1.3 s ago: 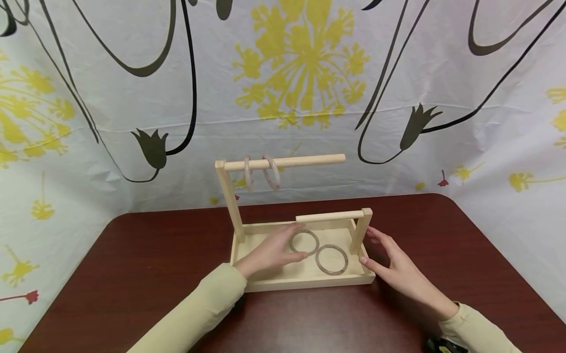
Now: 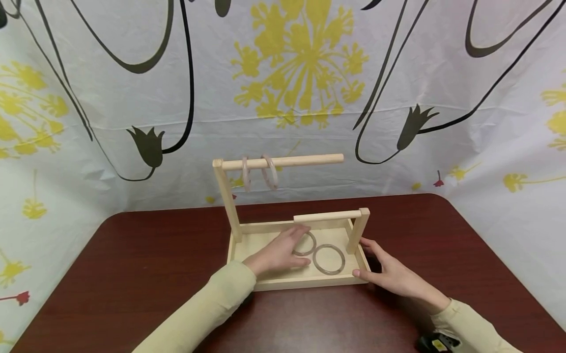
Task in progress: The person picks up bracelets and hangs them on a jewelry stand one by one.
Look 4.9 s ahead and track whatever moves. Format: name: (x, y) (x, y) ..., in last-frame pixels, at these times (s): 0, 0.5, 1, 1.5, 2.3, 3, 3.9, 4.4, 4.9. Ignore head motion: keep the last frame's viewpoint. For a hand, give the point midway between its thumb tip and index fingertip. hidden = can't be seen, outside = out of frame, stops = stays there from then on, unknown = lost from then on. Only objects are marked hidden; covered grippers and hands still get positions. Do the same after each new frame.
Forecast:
translucent pale pink bangle bracelet: (302, 242) (301, 243) (293, 252) (291, 254) (286, 244) (280, 231) (292, 225) (303, 226) (309, 227)
left hand: (315, 243) (310, 238) (300, 251) (297, 255) (293, 243) (290, 229) (304, 221) (312, 221) (317, 220)

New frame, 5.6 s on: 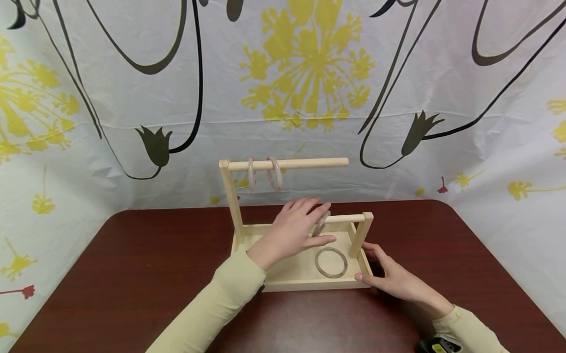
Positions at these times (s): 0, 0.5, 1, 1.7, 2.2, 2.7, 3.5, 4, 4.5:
translucent pale pink bangle bracelet: (320, 227) (321, 226) (322, 227) (324, 227) (330, 228) (341, 228) (351, 227) stops
left hand: (337, 222) (334, 226) (332, 231) (329, 227) (337, 225) (347, 221) (361, 219) (359, 217) (336, 210)

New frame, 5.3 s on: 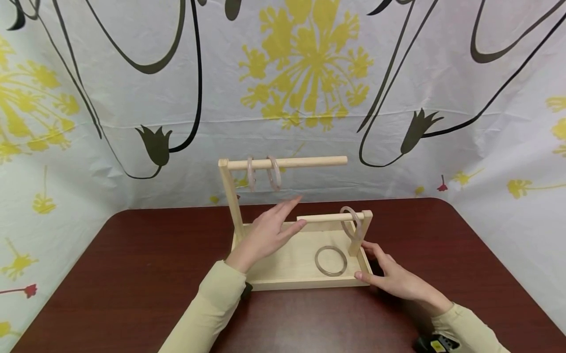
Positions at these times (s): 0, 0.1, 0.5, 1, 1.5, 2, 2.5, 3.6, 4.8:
translucent pale pink bangle bracelet: (331, 261) (331, 261) (331, 261) (331, 261) (331, 261) (331, 261) (331, 261) (319, 260) (278, 258)
left hand: (308, 210) (308, 211) (304, 218) (312, 237) (327, 248) (334, 256) (341, 259) (330, 259) (289, 261)

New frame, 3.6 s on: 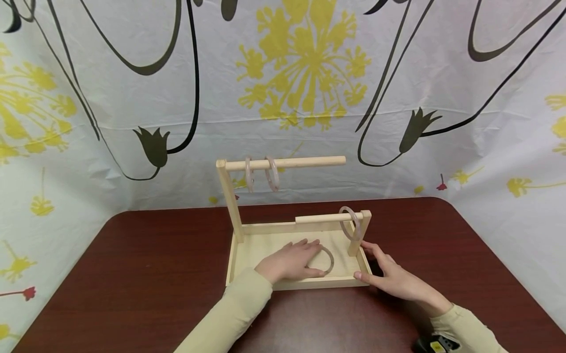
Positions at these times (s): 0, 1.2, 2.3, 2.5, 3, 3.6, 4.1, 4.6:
translucent pale pink bangle bracelet: (318, 261) (278, 259) (274, 257) (274, 253) (274, 248) (282, 236) (289, 227) (302, 228)
left hand: (329, 260) (288, 261) (283, 256) (285, 252) (285, 247) (291, 237) (298, 226) (311, 224)

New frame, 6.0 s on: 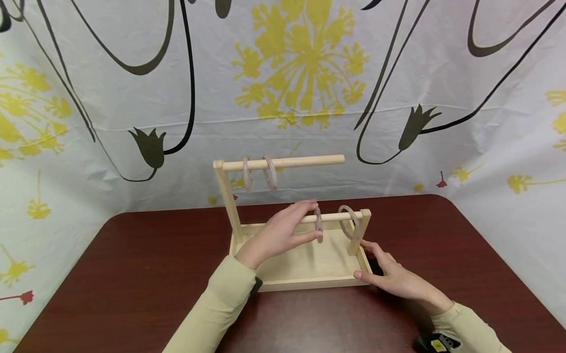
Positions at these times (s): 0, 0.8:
left hand: (326, 221) (338, 222)

